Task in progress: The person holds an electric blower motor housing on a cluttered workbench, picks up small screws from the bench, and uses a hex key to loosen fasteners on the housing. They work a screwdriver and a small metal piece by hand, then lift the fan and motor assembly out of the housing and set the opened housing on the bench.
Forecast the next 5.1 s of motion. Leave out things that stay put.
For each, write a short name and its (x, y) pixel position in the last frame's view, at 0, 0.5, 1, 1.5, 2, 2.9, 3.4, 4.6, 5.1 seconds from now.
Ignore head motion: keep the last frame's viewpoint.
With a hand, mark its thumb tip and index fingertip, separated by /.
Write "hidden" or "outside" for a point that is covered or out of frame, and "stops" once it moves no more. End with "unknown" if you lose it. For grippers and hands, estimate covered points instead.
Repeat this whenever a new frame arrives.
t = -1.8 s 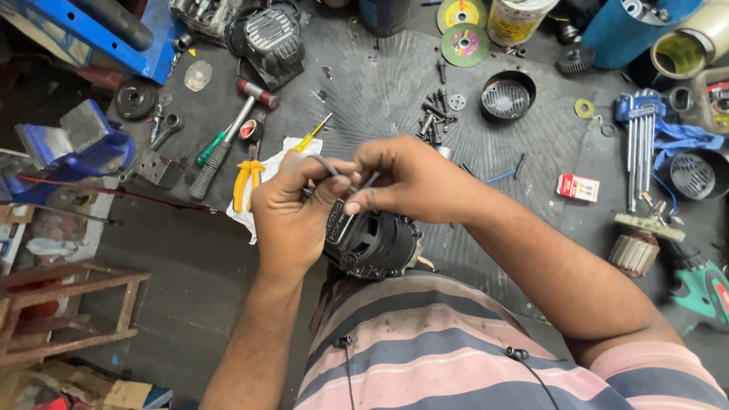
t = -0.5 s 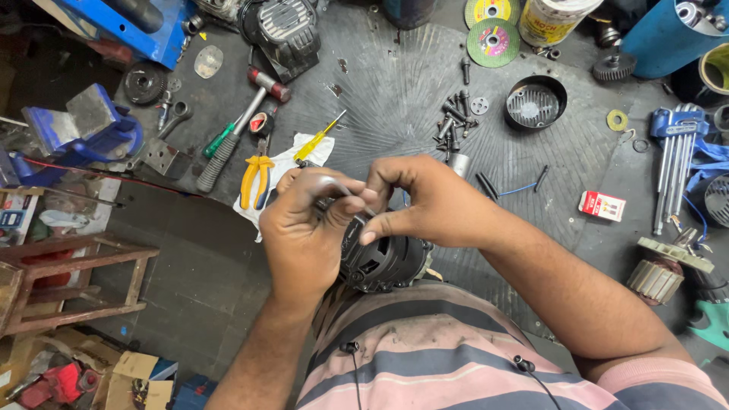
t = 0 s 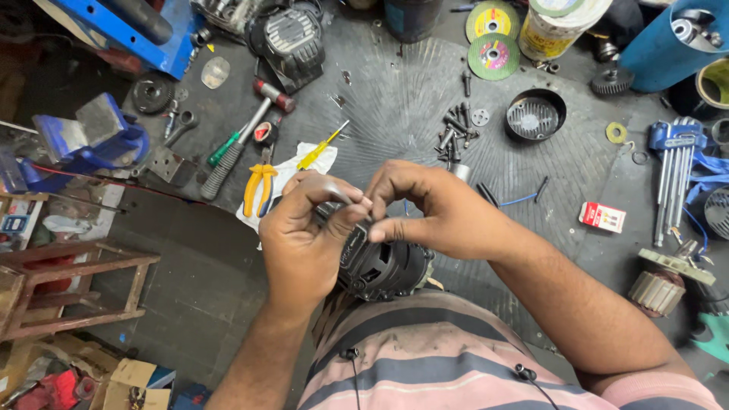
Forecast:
silver L-shaped hex key: (351, 204) (354, 207) (366, 207) (367, 227) (350, 207) (388, 216) (332, 221) (311, 272) (299, 271)
black electric pick motor housing: (364, 245) (362, 248) (364, 245) (364, 242) (363, 242) (358, 239) (351, 239) (345, 236) (344, 237)
left hand: (364, 207)/(355, 196) (373, 216)/(361, 211) (365, 212)/(366, 179) (385, 245)/(374, 207) (327, 167)/(385, 190) (401, 241)/(388, 164) (276, 210)/(325, 213) (219, 267)/(266, 257) (251, 277)/(294, 290)
right hand: (374, 240)/(376, 217) (371, 250)/(377, 227) (373, 239)/(374, 225) (376, 240)/(390, 225) (376, 293)/(385, 206) (366, 311)/(390, 212) stops

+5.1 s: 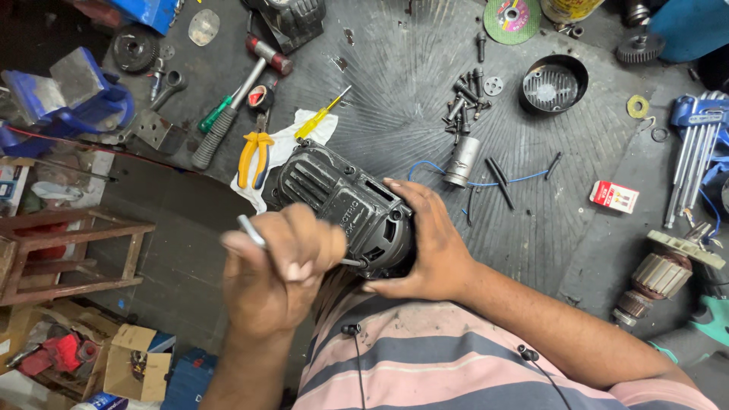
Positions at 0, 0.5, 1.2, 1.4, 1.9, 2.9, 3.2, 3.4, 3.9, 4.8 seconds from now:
silver L-shaped hex key: (298, 251) (315, 247) (301, 254) (308, 244) (299, 248) (281, 269) (308, 269) (317, 267) (331, 269) (294, 276)
left hand: (245, 257)/(292, 271) (313, 253)/(314, 235) (337, 274)/(322, 241) (324, 251)/(327, 223) (331, 258)/(334, 232) (318, 237)/(310, 237) (303, 273)/(297, 250) (315, 271)/(301, 256) (296, 300)/(308, 273) (268, 280)/(277, 248)
right hand: (368, 285)/(395, 183) (346, 268)/(327, 250) (339, 272)/(343, 250) (342, 269)/(336, 257) (345, 267)/(342, 262) (334, 279)/(361, 265) (341, 278)/(361, 257) (359, 293)/(367, 221) (363, 276)/(392, 188) (366, 276)/(393, 187)

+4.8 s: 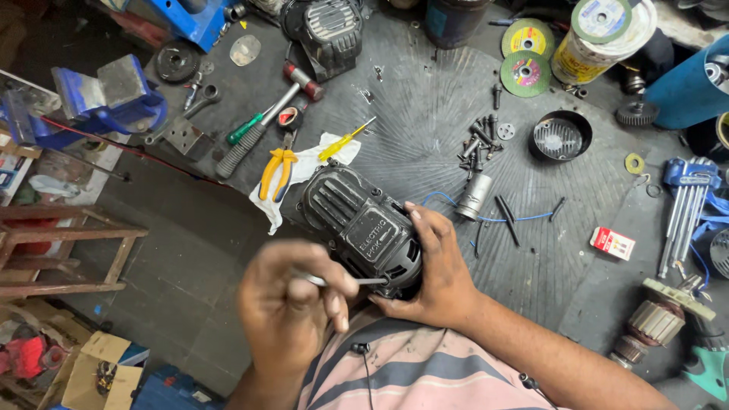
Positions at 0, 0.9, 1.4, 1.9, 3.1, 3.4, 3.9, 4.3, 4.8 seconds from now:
silver L-shaped hex key: (336, 281) (339, 282) (342, 279) (360, 269) (363, 275) (363, 262) (335, 266) (351, 269) (358, 314)
left hand: (312, 283)/(324, 253) (306, 252)/(350, 250) (321, 295)/(342, 251) (358, 287)/(367, 281) (359, 314)/(375, 263) (364, 285)/(349, 266) (309, 252)/(348, 216) (330, 261)/(353, 235) (393, 345)/(387, 310)
right hand: (378, 297)/(418, 212) (378, 296)/(411, 215) (378, 296)/(411, 216) (381, 298)/(411, 216) (379, 295)/(409, 216) (378, 296)/(410, 217) (383, 302)/(398, 223) (366, 290)/(382, 219) (374, 292)/(387, 223)

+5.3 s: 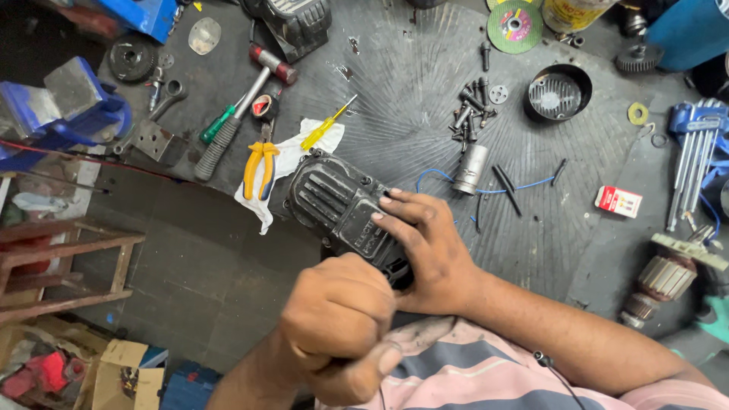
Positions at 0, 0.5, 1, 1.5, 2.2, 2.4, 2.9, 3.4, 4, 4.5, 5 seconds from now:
silver L-shaped hex key: (319, 311) (287, 291) (265, 128) (257, 134) (279, 108) (271, 109) (275, 108) (278, 108) (280, 113) (288, 114) (275, 114)
black electric pick motor housing: (350, 216) (357, 222) (364, 221) (364, 221) stops
left hand: (389, 355)/(344, 351) (99, 369)/(145, 317) (213, 73)/(240, 96) (257, 113)/(264, 102) (261, 87)/(273, 79) (250, 101)/(268, 98) (285, 113)/(286, 98) (276, 107)/(282, 99) (278, 119)/(279, 100) (270, 114)/(274, 99) (272, 111)/(281, 109)
right hand: (373, 284)/(378, 215) (369, 286)/(413, 209) (389, 275)/(442, 209) (392, 275)/(447, 209) (333, 165)/(329, 118) (299, 147)/(288, 134) (296, 141)/(297, 132) (301, 139)/(294, 125) (300, 140)/(301, 132) (297, 147)/(313, 134) (300, 139)/(296, 129)

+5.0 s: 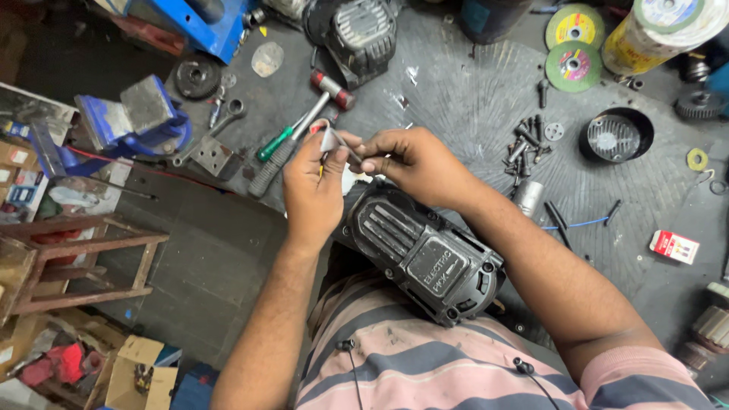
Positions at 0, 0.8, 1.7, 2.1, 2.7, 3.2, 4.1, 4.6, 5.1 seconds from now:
silver L-shaped hex key: (345, 146) (347, 153) (340, 148) (348, 155) (355, 162) (360, 153) (352, 265) (361, 251) (358, 280)
left hand: (346, 144)/(352, 142) (354, 155)/(336, 126) (330, 111)/(367, 129) (346, 122)/(326, 125) (334, 155)/(343, 144) (341, 135)/(361, 135) (360, 263)/(374, 243) (361, 271)/(358, 224) (377, 275)/(372, 264)
right hand: (365, 170)/(362, 159) (367, 174)/(362, 168) (361, 187)/(375, 173) (358, 181)/(375, 170) (365, 181)/(360, 175) (365, 180)/(367, 170) (398, 237)/(377, 215) (381, 276)/(377, 259) (385, 298)/(374, 280)

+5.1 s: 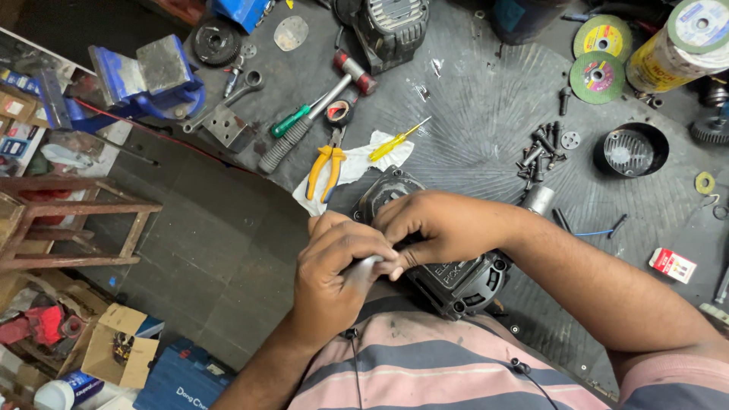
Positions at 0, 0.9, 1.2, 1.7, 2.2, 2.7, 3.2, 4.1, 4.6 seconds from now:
silver L-shaped hex key: (371, 263) (383, 264) (374, 251) (397, 271) (369, 258) (372, 257) (387, 256) (384, 259) (389, 263)
left hand: (393, 260)/(388, 248) (398, 262)/(398, 245) (404, 270)/(387, 247) (421, 292)/(399, 245) (351, 264)/(368, 255) (364, 254)/(380, 265) (359, 261)/(367, 247) (385, 268)/(380, 255) (390, 271)/(381, 273)
right hand: (397, 284)/(386, 265) (393, 280)/(393, 263) (395, 281)/(391, 259) (399, 280)/(385, 256) (395, 285)/(389, 260) (395, 284)/(388, 265) (392, 280)/(383, 255) (424, 307)/(453, 253) (426, 306)/(448, 268)

